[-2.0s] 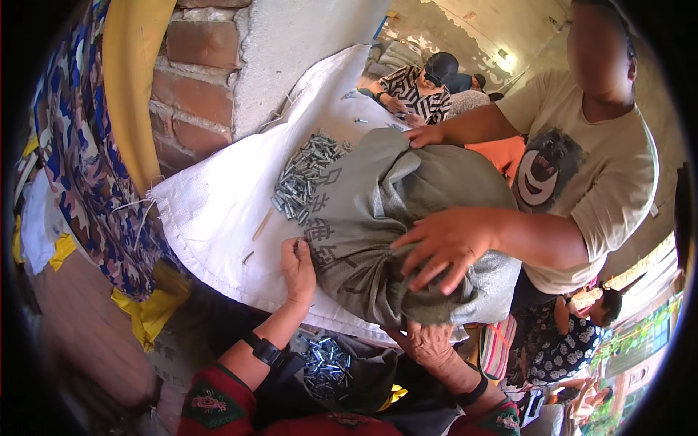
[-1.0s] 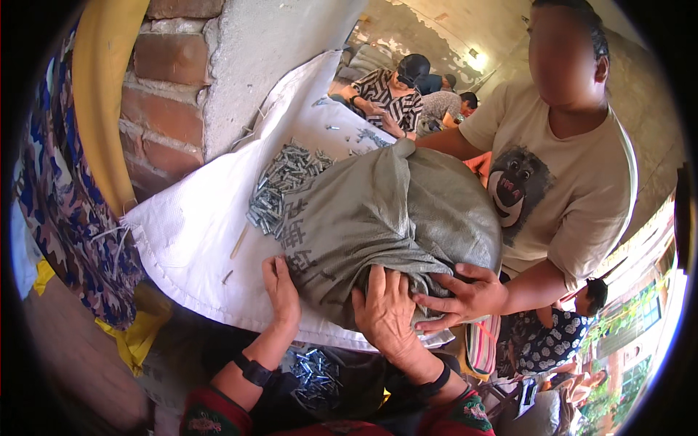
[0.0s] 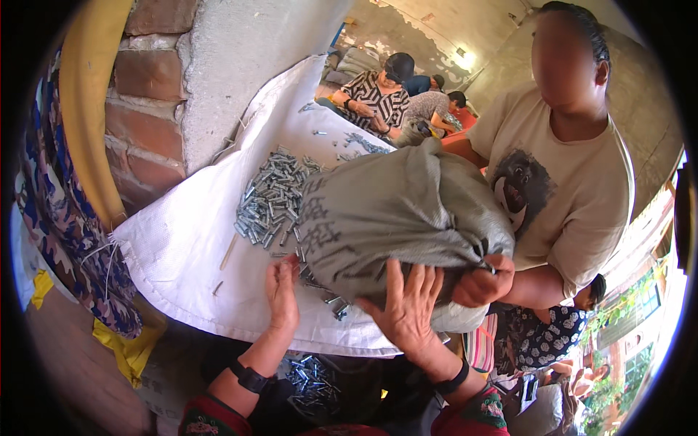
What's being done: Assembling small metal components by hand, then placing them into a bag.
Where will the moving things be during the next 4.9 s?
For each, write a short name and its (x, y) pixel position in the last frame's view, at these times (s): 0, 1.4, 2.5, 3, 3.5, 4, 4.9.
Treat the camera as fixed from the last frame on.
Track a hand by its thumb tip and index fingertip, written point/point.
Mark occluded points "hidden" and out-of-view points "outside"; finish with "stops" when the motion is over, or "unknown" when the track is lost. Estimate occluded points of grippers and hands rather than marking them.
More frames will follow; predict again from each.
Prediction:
large green woven sack: (401, 223) (372, 202) stops
left hand: (283, 264)/(290, 263) (284, 267)/(288, 266) (284, 268)/(288, 268) (279, 268)/(284, 268) (285, 269)/(288, 268) (300, 287)/(297, 281) (298, 289)/(297, 280)
right hand: (365, 303)/(394, 259) (366, 343)/(370, 332) (366, 306)/(370, 289) (336, 290)/(333, 263) (312, 289)/(304, 264) (311, 266)/(311, 256) (299, 229)/(307, 216)

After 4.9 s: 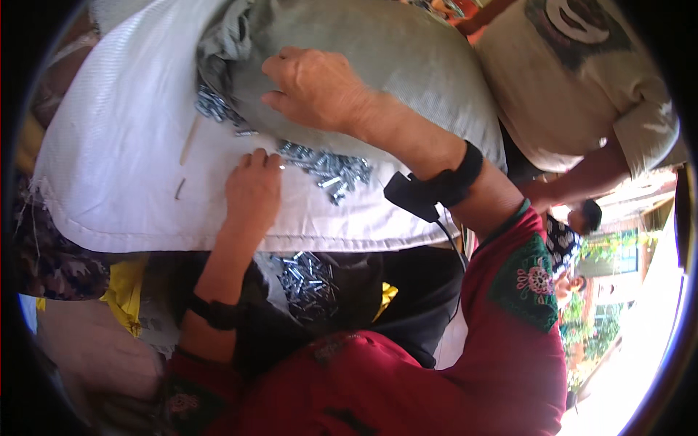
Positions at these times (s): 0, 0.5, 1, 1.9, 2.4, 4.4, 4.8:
small gray woven bag: (314, 286) (314, 286) (305, 287) (300, 300) (312, 297) (310, 285) (298, 308)
silver metal anchor sleeve: hidden (266, 176) hidden hidden (260, 281) (299, 330) (217, 300)
left hand: (278, 176)/(276, 165) (267, 178)/(265, 169) (243, 267)/(239, 267) (258, 251)/(256, 254) (276, 286)/(268, 286) (314, 333)/(302, 330) (226, 297)/(221, 298)
right hand: (272, 96)/(282, 77) (436, 232)/(443, 211) (371, 250)/(372, 245) (346, 287)/(339, 283) (378, 294)/(375, 293) (311, 331)/(306, 322) (386, 243)/(389, 235)

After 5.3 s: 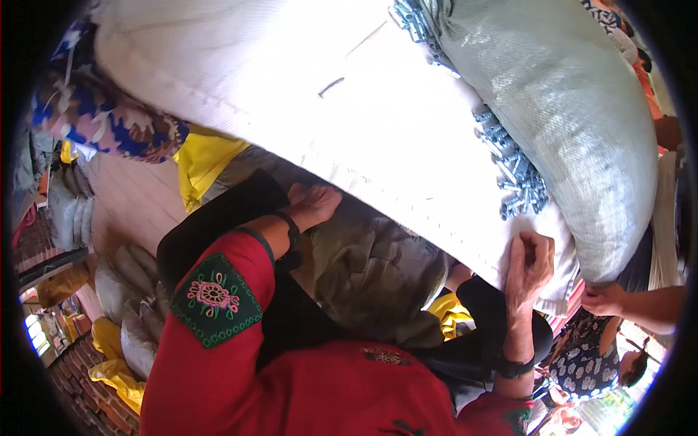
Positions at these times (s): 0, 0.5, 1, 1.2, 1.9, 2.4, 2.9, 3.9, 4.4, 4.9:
silver metal anchor sleeve: hidden hidden hidden hidden hidden hidden hidden (332, 383) (358, 419) (363, 426)
silver metal anchor sleeve: hidden hidden hidden hidden hidden hidden hidden (343, 381) (369, 411) (402, 425)
left hand: (340, 194)/(338, 190) (368, 193)/(365, 191) (445, 167)/(440, 166) (454, 162)/(450, 160) (436, 163)/(431, 163) (429, 167)/(422, 168) (402, 170)/(394, 170) (346, 395)/(349, 382) (368, 428)/(370, 413) (381, 432)/(383, 423)
right hand: (524, 242)/(527, 237) (519, 252)/(529, 242) (506, 259)/(521, 246) (504, 258)/(520, 246) (508, 259)/(522, 247) (509, 259)/(524, 247) (507, 260)/(517, 251) (367, 408)/(379, 388) (371, 410)/(382, 406) (396, 429)/(400, 425)

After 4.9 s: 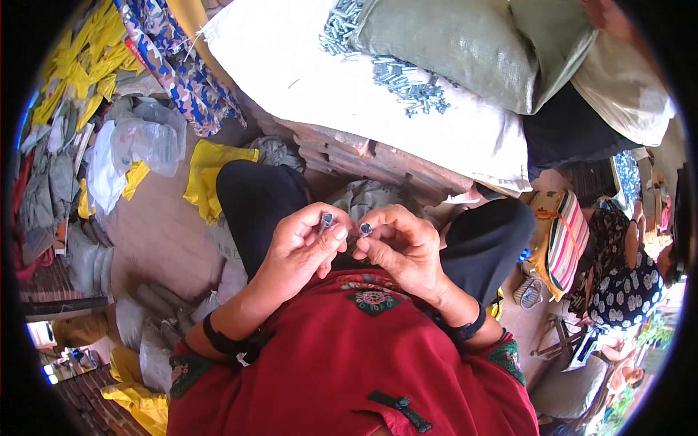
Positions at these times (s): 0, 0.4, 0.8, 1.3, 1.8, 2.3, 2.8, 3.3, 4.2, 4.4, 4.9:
silver metal anchor sleeve: (326, 221) (346, 229) (364, 230) (365, 238) (351, 229) (350, 220) (358, 210) (381, 188) (363, 171) (364, 163) (366, 177)
silver metal anchor sleeve: (365, 230) (398, 222) (406, 230) (409, 237) (402, 235) (395, 233) (397, 223) (403, 193) (377, 169) (384, 164) (383, 178)
left hand: (343, 226)/(348, 230) (361, 233)/(366, 236) (379, 239)/(382, 238) (386, 248)/(387, 239) (377, 236)/(383, 224) (371, 228)/(378, 221) (385, 220)/(385, 214) (403, 197)/(407, 189) (378, 173)/(383, 172) (381, 166)/(382, 170) (380, 179)/(384, 178)
right hand: (365, 243)/(363, 229) (408, 232)/(400, 211) (421, 228)/(410, 212) (420, 237)/(423, 227) (409, 246)/(419, 237) (414, 247)/(411, 234) (414, 234)/(413, 222) (423, 199)/(417, 196) (493, 98)/(501, 100) (495, 97)/(500, 100) (451, 172)/(444, 167)

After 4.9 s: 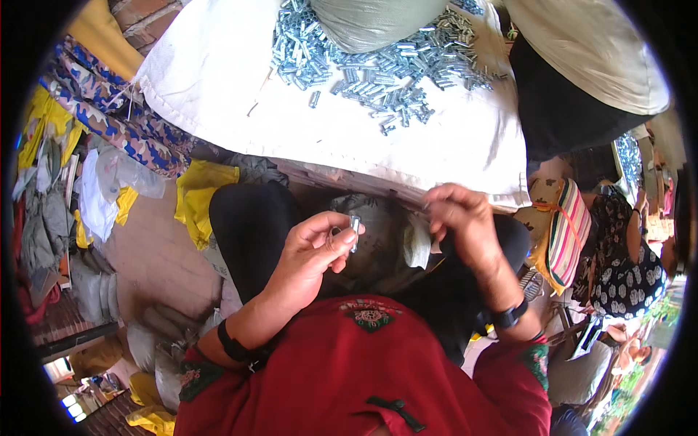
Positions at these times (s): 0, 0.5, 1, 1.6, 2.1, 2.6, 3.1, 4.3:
small gray woven bag: (380, 234) (380, 234) (380, 234) (380, 234) (380, 234) (380, 234) (373, 235) (372, 250)
silver metal anchor sleeve: (335, 232) (324, 276) (312, 300) (315, 314) (327, 317) (335, 275) (338, 268) hidden
silver metal anchor sleeve: (354, 231) (358, 279) (356, 306) (356, 307) (368, 316) (346, 279) (344, 269) hidden
small metal cone nut: hidden (390, 306) (376, 314) (379, 309) (384, 321) hidden hidden hidden
left hand: (350, 234)/(356, 230) (350, 275)/(358, 273) (346, 304)/(354, 295) (350, 314)/(361, 298) (356, 317)/(376, 307) (340, 260)/(351, 261) (341, 249)/(354, 254) (391, 287)/(394, 275)
right hand: (437, 205)/(429, 199) (400, 305)/(398, 296) (387, 310)/(387, 309) (392, 300)/(390, 303) (394, 321)/(391, 309) (403, 261)/(408, 264) (398, 280)/(394, 270) (413, 271)/(409, 271)

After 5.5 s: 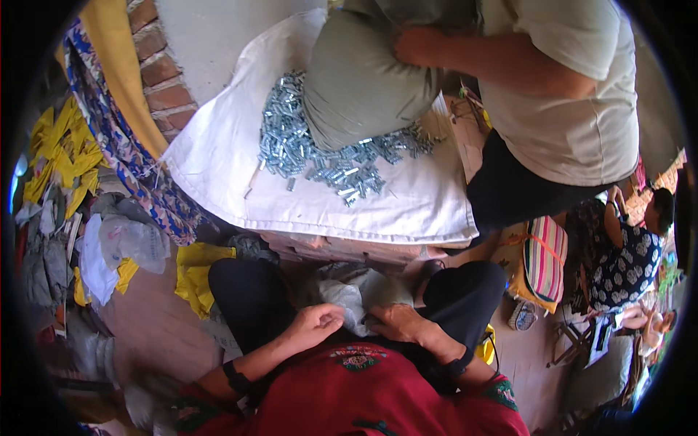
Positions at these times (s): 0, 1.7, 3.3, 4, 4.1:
large green woven sack: (369, 78) (365, 69) (361, 64) (347, 52) (341, 54)
small gray woven bag: (354, 294) (356, 280) stops
left hand: (338, 319)/(339, 308) (315, 118)/(313, 126) (333, 142)/(325, 136) (334, 128)/(329, 123) (333, 122)/(329, 117)
right hand: (375, 327)/(375, 314) (407, 80)/(416, 73) (450, 108)/(452, 108) (426, 89)/(423, 89) (420, 85)/(417, 82)

